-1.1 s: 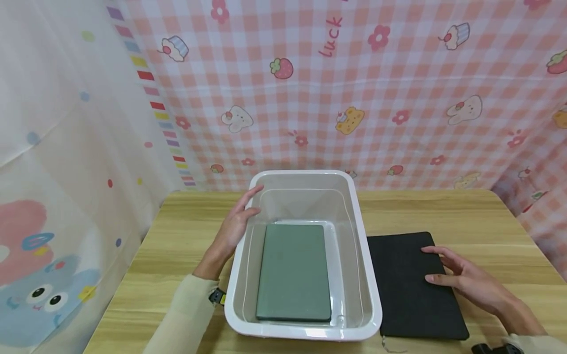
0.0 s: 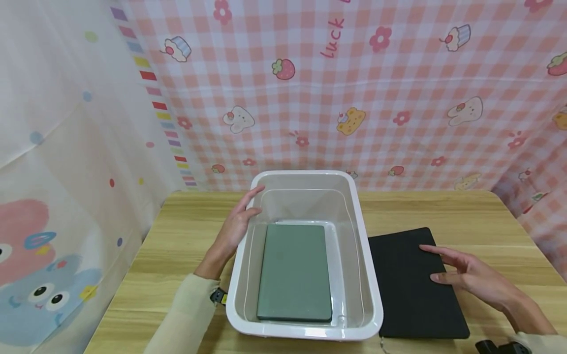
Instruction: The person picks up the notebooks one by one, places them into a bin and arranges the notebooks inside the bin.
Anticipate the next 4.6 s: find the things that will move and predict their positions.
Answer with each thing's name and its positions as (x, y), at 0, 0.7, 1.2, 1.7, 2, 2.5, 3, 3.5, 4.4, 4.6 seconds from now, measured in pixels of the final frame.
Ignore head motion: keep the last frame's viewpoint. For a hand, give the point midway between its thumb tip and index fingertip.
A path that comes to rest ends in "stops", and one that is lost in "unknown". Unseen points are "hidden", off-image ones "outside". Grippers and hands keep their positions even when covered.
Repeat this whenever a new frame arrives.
black hardcover notebook: (414, 280) (414, 276) (420, 266) (433, 255) (439, 250) (443, 245) (446, 239) (452, 232) (448, 222) (446, 220)
right hand: (418, 255) (419, 247) (430, 237) (443, 227) (451, 222) (455, 216) (460, 210) (465, 203) (464, 190) (462, 189)

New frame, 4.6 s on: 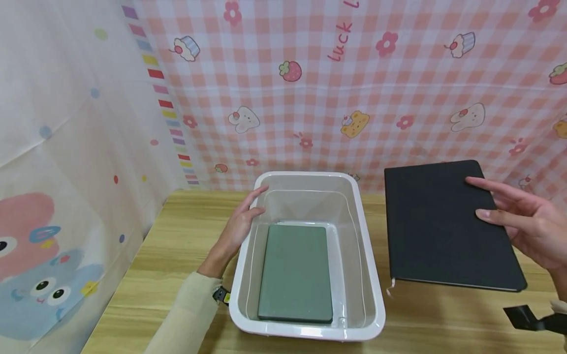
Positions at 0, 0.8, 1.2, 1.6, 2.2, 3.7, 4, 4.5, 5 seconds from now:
black hardcover notebook: (448, 223) (432, 216) (417, 211) (402, 209) (386, 208) (343, 215) (337, 213) (325, 214) (313, 214)
right hand: (464, 193) (450, 184) (436, 180) (418, 178) (402, 177) (352, 183) (345, 182) (334, 181) (322, 182)

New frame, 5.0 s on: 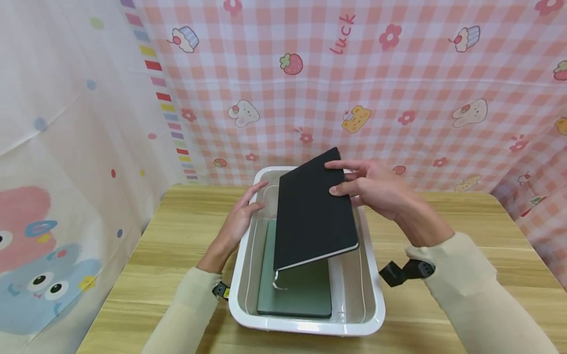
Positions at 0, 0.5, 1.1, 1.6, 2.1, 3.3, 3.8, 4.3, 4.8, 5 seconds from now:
black hardcover notebook: (314, 210) (303, 216) (294, 222) (289, 226) (285, 233) (285, 251) (283, 253) (288, 255) stops
right hand: (323, 178) (314, 184) (303, 192) (297, 197) (293, 204) (291, 224) (291, 226) (296, 229) (300, 231) (301, 232)

